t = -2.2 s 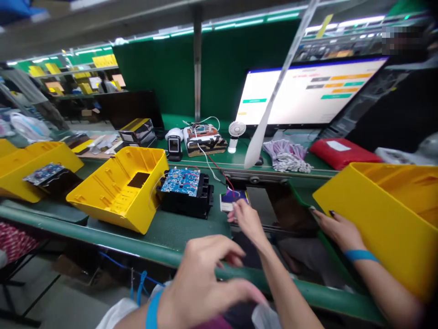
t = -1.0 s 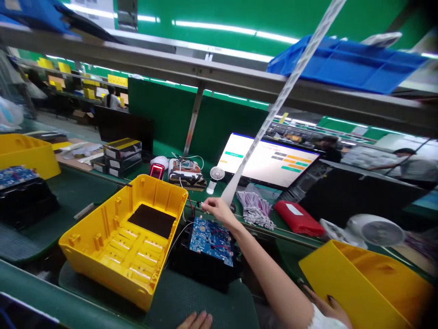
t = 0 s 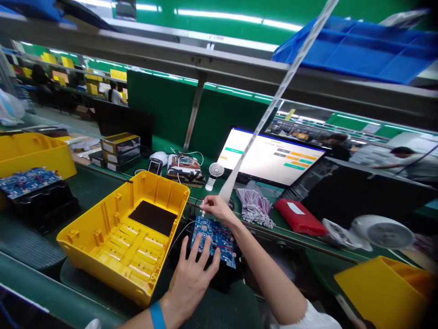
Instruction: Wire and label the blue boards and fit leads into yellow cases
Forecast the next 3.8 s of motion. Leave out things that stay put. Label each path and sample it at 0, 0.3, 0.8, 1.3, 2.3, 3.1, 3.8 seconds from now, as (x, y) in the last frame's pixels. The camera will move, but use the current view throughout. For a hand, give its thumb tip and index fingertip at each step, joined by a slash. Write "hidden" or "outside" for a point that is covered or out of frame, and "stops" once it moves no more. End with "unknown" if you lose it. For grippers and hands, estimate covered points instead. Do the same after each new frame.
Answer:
red and black lead with white connector: (199, 203) (200, 204) (199, 205) (201, 204) (207, 209) stops
long white label strip: (271, 108) (271, 108) (271, 108) (271, 108) (271, 108) (290, 75) (297, 64)
left hand: (213, 267)/(221, 250) (213, 269)/(222, 251) (212, 267)/(222, 250) (213, 268)/(224, 250) (204, 273)/(222, 259) (231, 192)/(235, 178) (256, 176)/(245, 172)
right hand: (198, 207)/(204, 207) (199, 207)/(204, 208) (199, 210)/(204, 212) (207, 203)/(207, 209) (206, 246)/(207, 249) (234, 171)/(241, 166) (252, 181)/(249, 176)

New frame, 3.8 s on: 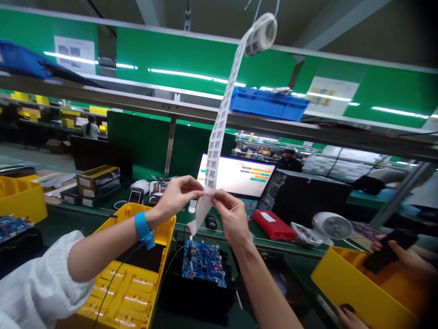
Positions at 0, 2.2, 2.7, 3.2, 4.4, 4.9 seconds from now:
long white label strip: (220, 123) (220, 140) stops
small barcode label: (210, 186) hidden hidden (214, 311) (221, 294) (219, 293)
right hand: (210, 198)/(208, 194) (209, 224)/(210, 216) (213, 219)/(215, 214) (216, 303)/(213, 292) (225, 292)/(239, 300) (198, 246)/(200, 257)

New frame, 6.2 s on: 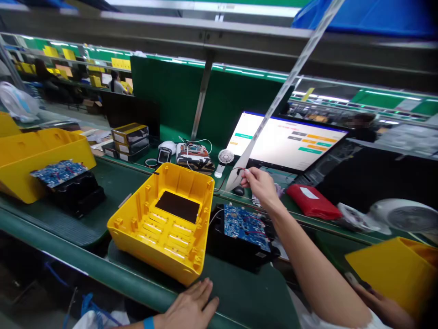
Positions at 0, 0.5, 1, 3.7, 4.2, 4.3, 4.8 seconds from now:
yellow plastic case: (168, 219) (182, 225) (181, 228) (193, 239) stops
blue circuit board on black base: (245, 230) (266, 232) stops
red and black lead with white connector: (239, 170) (241, 170) (212, 190) (231, 215) stops
dark green pallet: (226, 288) (240, 278) (240, 278) hidden hidden hidden hidden
left hand: (214, 311)/(219, 298) (178, 258)/(174, 269) (162, 182)/(162, 180) (191, 228)/(191, 226) stops
right hand: (244, 170)/(241, 176) (245, 173)/(243, 181) (212, 202)/(215, 211) (233, 222)/(230, 221) (235, 222)/(230, 222) (235, 222)/(230, 222) (237, 219)/(232, 223)

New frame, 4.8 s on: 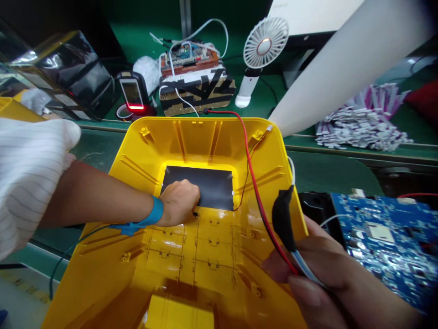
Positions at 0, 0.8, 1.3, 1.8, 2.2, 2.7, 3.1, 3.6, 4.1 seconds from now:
right hand: (300, 270)/(273, 256) (300, 273)/(273, 260) (283, 276)/(266, 262) (283, 272)/(270, 266) (290, 274)/(273, 265) (288, 270)/(270, 267) (287, 274)/(271, 275) (293, 273)/(274, 277) (288, 269)/(270, 274)

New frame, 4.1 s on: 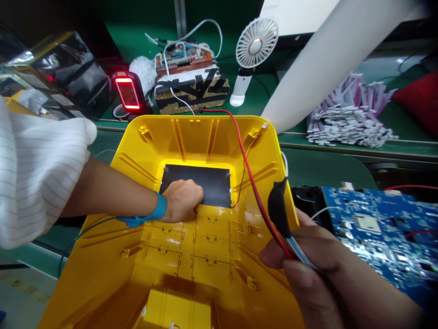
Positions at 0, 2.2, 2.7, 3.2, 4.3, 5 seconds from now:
yellow plastic case: (188, 233) (168, 295) hidden hidden hidden hidden
yellow plastic case: outside outside outside outside outside (51, 198)
blue circuit board on black base: (380, 236) (380, 236) (391, 236) outside hidden hidden
blue circuit board on black base: hidden outside outside outside outside (164, 232)
red and black lead with white connector: (268, 224) (257, 222) hidden hidden hidden (248, 224)
dark green pallet: hidden (62, 225) (62, 225) (62, 225) (32, 252) (130, 285)
right hand: (283, 256)/(266, 262) (274, 269)/(264, 274) unknown

